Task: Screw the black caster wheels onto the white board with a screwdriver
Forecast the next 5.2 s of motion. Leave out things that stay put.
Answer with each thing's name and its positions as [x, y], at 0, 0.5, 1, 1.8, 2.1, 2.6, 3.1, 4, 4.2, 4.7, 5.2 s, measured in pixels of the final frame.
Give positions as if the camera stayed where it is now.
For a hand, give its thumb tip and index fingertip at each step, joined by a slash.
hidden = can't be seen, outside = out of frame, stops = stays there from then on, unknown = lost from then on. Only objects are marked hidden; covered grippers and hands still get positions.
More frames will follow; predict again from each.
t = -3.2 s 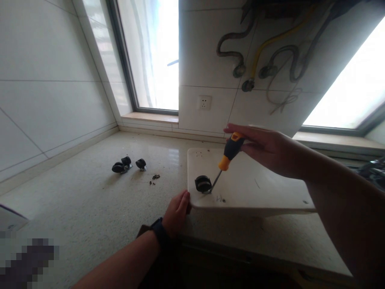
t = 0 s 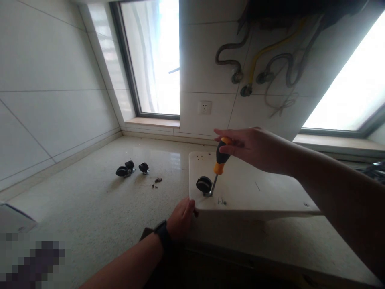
white board: [251, 184] [247, 184] [250, 185] [245, 183] stops
right hand: [219, 149]/[215, 138] [214, 152]/[223, 150] [223, 151]/[212, 142] [217, 153]/[230, 150] [227, 148]/[215, 134] [222, 150]/[227, 141] [218, 151]/[234, 148] [230, 153]/[216, 136] [222, 153]/[224, 145] [227, 151]/[218, 139] [227, 151]/[218, 132]

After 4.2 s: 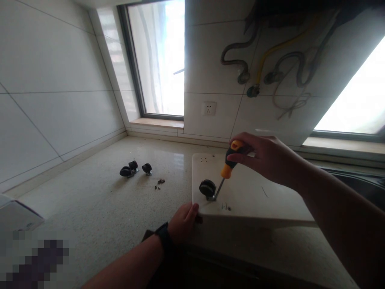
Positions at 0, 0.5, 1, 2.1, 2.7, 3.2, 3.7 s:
right hand: [227, 157]/[229, 148] [232, 155]/[223, 142] [232, 154]/[223, 134] [226, 155]/[242, 157] [226, 159]/[232, 153] [231, 161]/[221, 146] [223, 157]/[238, 156]

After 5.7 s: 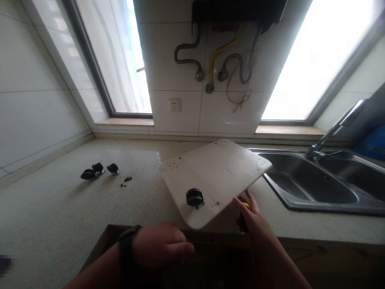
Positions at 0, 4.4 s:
white board: [214, 177] [195, 176]
black caster wheel: [195, 197] [220, 196]
black caster wheel: [113, 169] [161, 187]
left hand: [195, 241]/[181, 269] [158, 196]/[165, 182]

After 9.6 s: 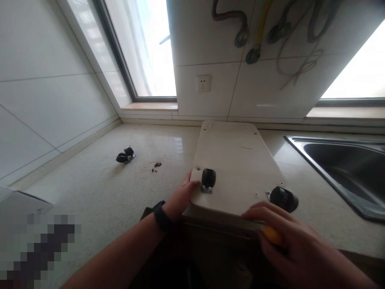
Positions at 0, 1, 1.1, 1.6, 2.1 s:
white board: [235, 169] [243, 171] stops
black caster wheel: [208, 180] [224, 193] stops
left hand: [202, 180]/[206, 171] [218, 206]/[205, 178] [217, 204]/[204, 178] [219, 195]/[205, 177] [220, 196]/[205, 178]

